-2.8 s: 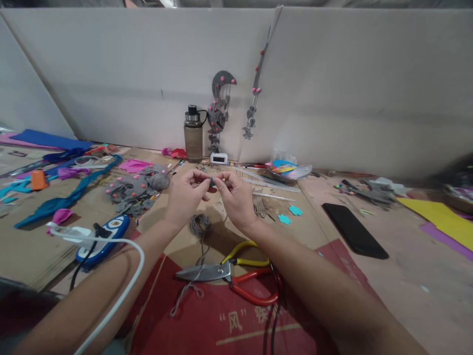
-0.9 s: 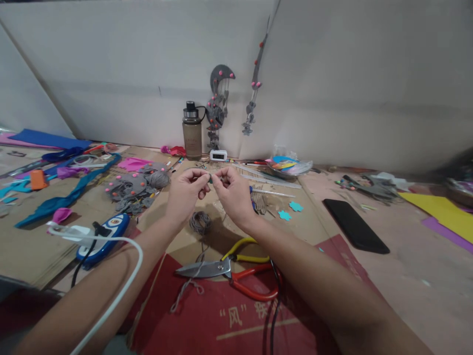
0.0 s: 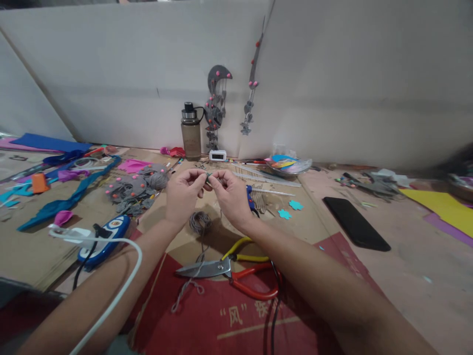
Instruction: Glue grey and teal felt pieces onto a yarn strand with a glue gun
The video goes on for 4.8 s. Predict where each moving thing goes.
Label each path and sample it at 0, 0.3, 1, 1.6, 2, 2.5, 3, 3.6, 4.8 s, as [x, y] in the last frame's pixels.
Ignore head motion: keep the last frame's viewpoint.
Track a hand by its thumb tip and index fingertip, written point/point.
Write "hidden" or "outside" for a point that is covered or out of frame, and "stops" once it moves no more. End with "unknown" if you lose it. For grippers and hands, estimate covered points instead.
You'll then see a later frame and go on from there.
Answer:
teal and grey felt piece: [208, 177] [210, 179] [188, 164] [193, 167] [191, 168] [197, 170] stops
blue hot glue gun: [251, 197] [251, 197] [251, 197] [240, 171] [234, 167] [226, 170] stops
left hand: [207, 174]/[207, 175] [210, 175]/[208, 176] [184, 161]/[181, 162] [189, 166]/[188, 166] [187, 166]/[186, 166] [192, 167]/[191, 166] [192, 166]/[191, 166] [195, 167]/[195, 168] [196, 167]/[195, 168]
right hand: [210, 177]/[210, 180] [213, 173]/[213, 178] [226, 168]/[224, 177] [239, 184]/[242, 180] [228, 182]/[229, 167] [226, 186]/[222, 178] stops

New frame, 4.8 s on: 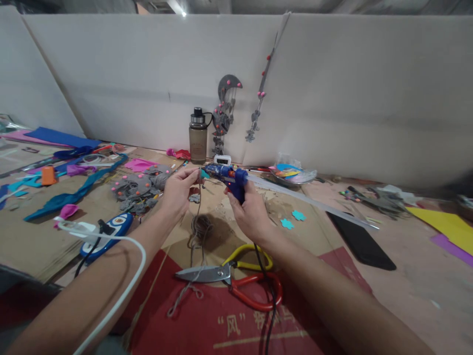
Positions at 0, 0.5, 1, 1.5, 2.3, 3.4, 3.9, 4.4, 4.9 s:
teal and grey felt piece: [204, 175] [205, 174] [204, 174] [202, 171] [212, 176] [215, 176] [214, 175] [216, 176] [221, 182]
blue hot glue gun: [233, 177] [233, 178] [233, 178] [242, 187] [255, 200] stops
left hand: [202, 170]/[201, 171] [202, 170]/[201, 171] [202, 169]/[201, 170] [199, 168]/[197, 168] [208, 178]/[209, 176] [214, 175]/[213, 175] [213, 176]/[211, 176] [214, 177]/[211, 178] [217, 181]/[218, 182]

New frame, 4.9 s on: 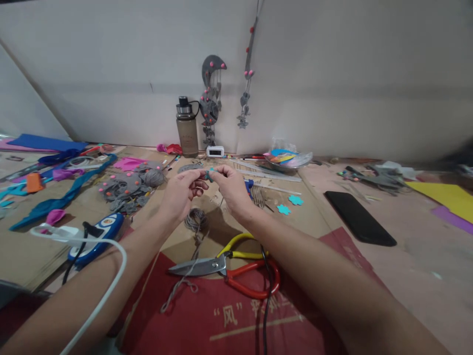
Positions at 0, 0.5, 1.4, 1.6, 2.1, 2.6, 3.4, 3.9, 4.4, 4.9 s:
teal and grey felt piece: [209, 173] [206, 181] [204, 181] [205, 183] [204, 184] [206, 184] [208, 184] [196, 177] [187, 168] [197, 170]
grey yarn strand and bundle: [195, 220] [194, 222] [192, 221] [192, 222] [194, 222] [195, 222] [195, 221] [194, 222] [185, 278] [193, 225]
left hand: [203, 172]/[206, 174] [205, 179]/[204, 181] [204, 180]/[203, 184] [204, 181]/[202, 185] [206, 182]/[204, 186] [207, 183]/[204, 187] [207, 183]/[204, 187] [193, 174]/[191, 178] [183, 168]/[183, 171] [192, 169]/[191, 171]
right hand: [211, 170]/[211, 175] [207, 180]/[208, 183] [206, 182]/[205, 185] [206, 183]/[205, 186] [207, 184]/[207, 187] [208, 184]/[208, 187] [208, 184]/[209, 187] [209, 185]/[209, 188] [175, 231]/[174, 234] [232, 177]/[234, 180]

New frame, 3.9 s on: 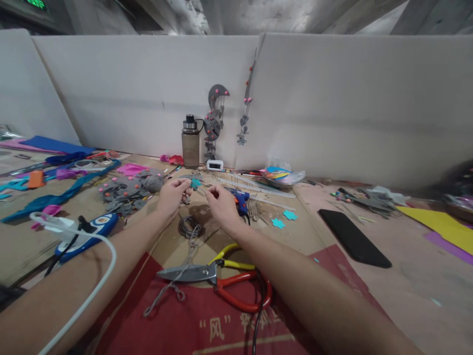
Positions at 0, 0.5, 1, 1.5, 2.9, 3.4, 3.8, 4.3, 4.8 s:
teal and grey felt piece: [195, 183] [188, 175] [197, 176] [202, 180] stops
blue hot glue gun: [241, 201] [241, 201] [241, 201] hidden [224, 182] stops
grey yarn strand and bundle: [189, 228] [173, 287] [188, 229] stops
left hand: [193, 180]/[191, 184] [185, 174]/[183, 177] [193, 175]/[191, 177] [197, 178]/[196, 180] stops
right hand: [207, 192]/[206, 196] [170, 227]/[168, 231] [229, 184]/[231, 188] unknown

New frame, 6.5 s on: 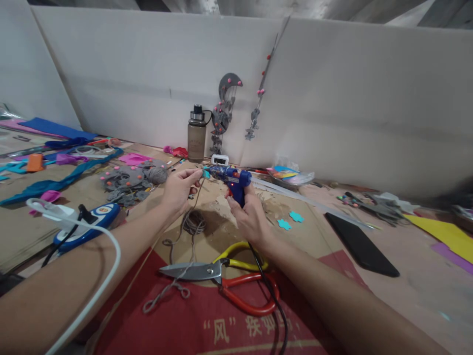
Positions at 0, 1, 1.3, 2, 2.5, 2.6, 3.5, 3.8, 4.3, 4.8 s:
teal and grey felt piece: [206, 174] [206, 172] [205, 170] [212, 174] [215, 179] [216, 179] [223, 178] [222, 179] stops
blue hot glue gun: [236, 179] [235, 181] [242, 179] [240, 195] [250, 199] [250, 199] hidden hidden hidden hidden
left hand: [206, 171]/[202, 174] [205, 171]/[202, 174] [203, 169]/[199, 173] [208, 173]/[206, 175] [210, 178]/[210, 177] [211, 178]/[210, 179] [221, 181]/[219, 177] [220, 180]/[219, 180] stops
right hand: [230, 196]/[229, 184] [229, 197]/[228, 186] [235, 194]/[237, 184] [240, 193]/[245, 191] [212, 183]/[221, 180] [216, 183]/[222, 181] [223, 180]/[223, 182] [222, 180]/[222, 183] stops

